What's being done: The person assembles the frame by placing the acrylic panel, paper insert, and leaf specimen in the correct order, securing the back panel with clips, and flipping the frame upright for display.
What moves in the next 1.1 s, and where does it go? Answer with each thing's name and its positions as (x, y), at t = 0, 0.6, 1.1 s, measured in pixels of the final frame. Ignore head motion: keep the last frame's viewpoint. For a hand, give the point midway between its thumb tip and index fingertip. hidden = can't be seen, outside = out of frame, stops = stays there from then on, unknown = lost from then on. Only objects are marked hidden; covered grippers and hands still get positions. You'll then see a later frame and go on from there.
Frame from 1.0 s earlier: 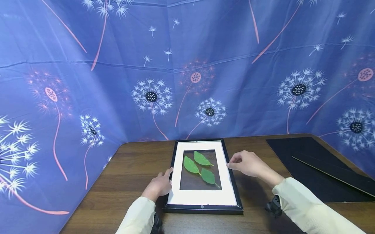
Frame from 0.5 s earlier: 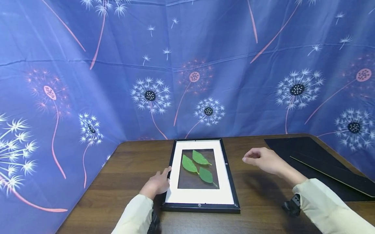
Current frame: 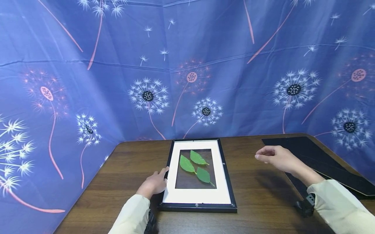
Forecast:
right hand: (261, 158) (276, 155) (288, 156)

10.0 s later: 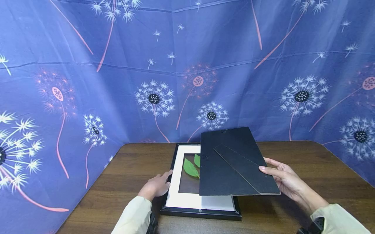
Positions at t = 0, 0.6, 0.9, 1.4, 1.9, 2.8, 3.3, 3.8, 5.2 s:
black back panel with stand: (234, 162) (216, 168) (211, 170) (207, 171) (205, 172) (200, 172) (201, 174) stops
right hand: (267, 165) (247, 169) (241, 170) (236, 170) (232, 171) (226, 174) (228, 176) (228, 178) (226, 180)

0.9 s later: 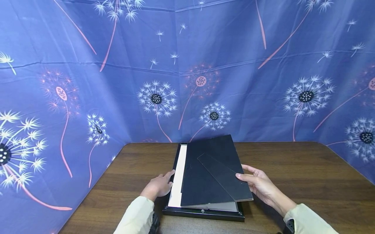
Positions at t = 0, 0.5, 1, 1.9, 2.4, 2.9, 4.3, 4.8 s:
black back panel with stand: (213, 171) (209, 171) (207, 172) (203, 172) (203, 174) stops
right hand: (244, 171) (238, 171) (235, 172) (229, 175) (230, 177) stops

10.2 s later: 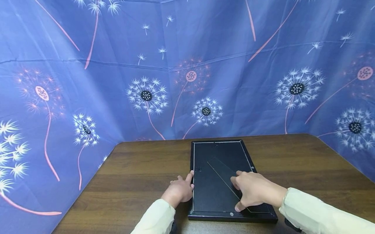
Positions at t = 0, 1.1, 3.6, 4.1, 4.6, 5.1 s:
right hand: (241, 204) (255, 167) (251, 153) stops

